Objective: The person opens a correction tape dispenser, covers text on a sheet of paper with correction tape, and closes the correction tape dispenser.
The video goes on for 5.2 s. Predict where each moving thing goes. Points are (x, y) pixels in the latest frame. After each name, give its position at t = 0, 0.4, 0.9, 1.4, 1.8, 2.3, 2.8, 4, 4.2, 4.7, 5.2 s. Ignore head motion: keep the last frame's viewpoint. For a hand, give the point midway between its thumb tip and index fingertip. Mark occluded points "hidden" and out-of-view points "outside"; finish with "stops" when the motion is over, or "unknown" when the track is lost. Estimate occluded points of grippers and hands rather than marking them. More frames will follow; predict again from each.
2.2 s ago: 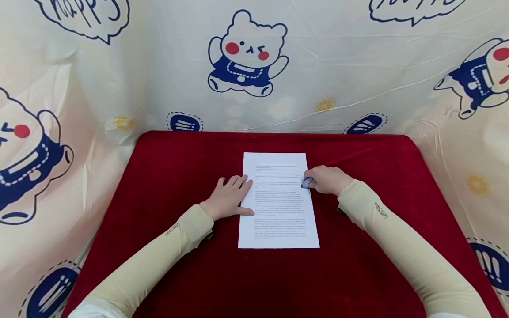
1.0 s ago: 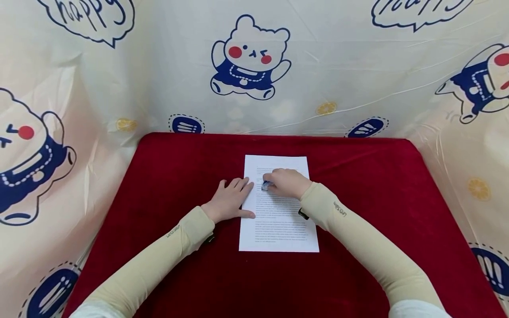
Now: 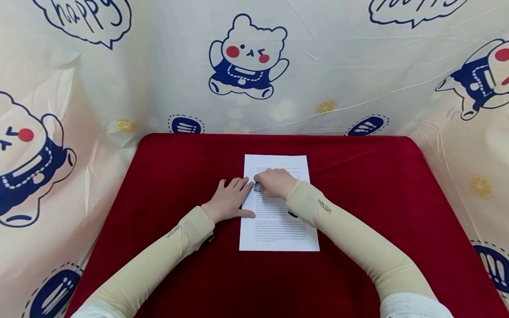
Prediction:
blue correction tape dispenser: (258, 185) (260, 186) (265, 186) (269, 186) (265, 187) (261, 190) (260, 190) (272, 191) (275, 190) (280, 190) (286, 190)
right hand: (251, 186) (254, 185) (259, 185) (262, 186) (260, 187) (254, 190) (254, 190) (267, 191) (270, 191) (276, 192) (282, 192)

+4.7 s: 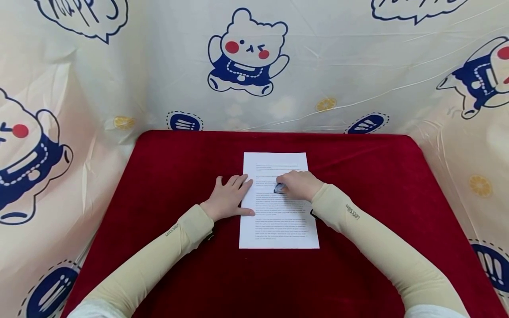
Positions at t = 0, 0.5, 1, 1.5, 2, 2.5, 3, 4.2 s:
blue correction tape dispenser: (279, 188) (286, 188) (292, 188) (297, 187) (303, 188) (308, 188) (308, 188) (276, 190)
right hand: (275, 190) (281, 190) (287, 190) (291, 189) (298, 190) (302, 191) (302, 190) (271, 193)

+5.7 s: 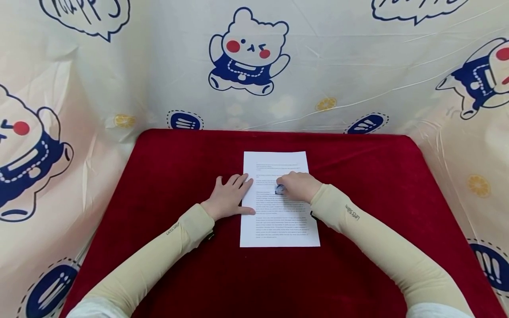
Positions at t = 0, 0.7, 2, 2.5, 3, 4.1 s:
blue correction tape dispenser: (280, 189) (288, 189) (305, 188) (310, 188) (302, 187) (269, 192)
right hand: (275, 190) (284, 190) (300, 190) (304, 191) (296, 190) (262, 195)

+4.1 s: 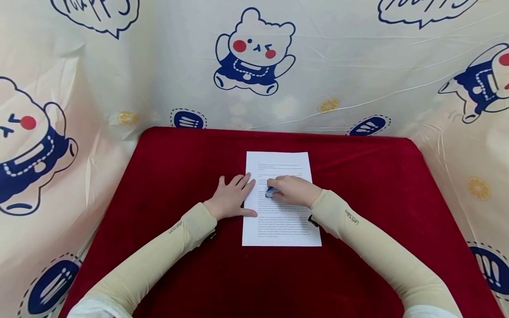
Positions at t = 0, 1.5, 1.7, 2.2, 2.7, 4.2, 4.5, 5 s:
blue correction tape dispenser: (271, 192) (276, 193) (279, 193) (287, 192) (294, 192) (312, 192) (311, 193) (301, 190)
right hand: (265, 195) (271, 194) (274, 194) (282, 194) (289, 194) (307, 194) (306, 195) (296, 193)

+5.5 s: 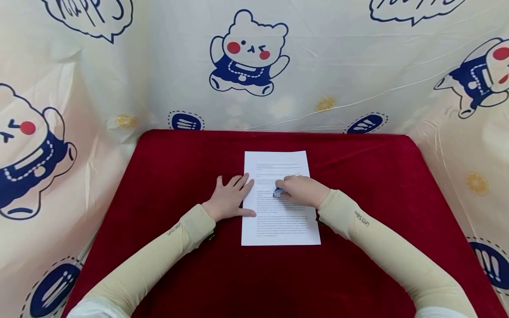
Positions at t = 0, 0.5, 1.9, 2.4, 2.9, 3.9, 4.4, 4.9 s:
blue correction tape dispenser: (278, 192) (265, 196) (264, 196) (269, 196) (275, 196) (290, 195) (298, 195) (304, 195)
right hand: (274, 195) (259, 198) (257, 196) (264, 196) (270, 197) (287, 197) (293, 197) (298, 197)

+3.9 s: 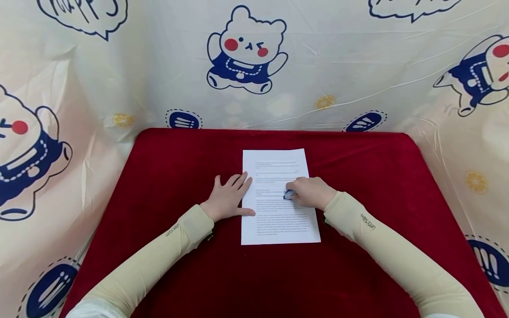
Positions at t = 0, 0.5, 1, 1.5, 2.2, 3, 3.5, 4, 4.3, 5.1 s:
blue correction tape dispenser: (289, 194) (297, 194) (303, 194) (308, 194) (311, 194) (299, 196) (279, 199) (270, 200) (267, 201) (260, 202)
right hand: (285, 196) (292, 196) (297, 196) (303, 196) (305, 195) (293, 199) (275, 202) (265, 203) (261, 203) (254, 202)

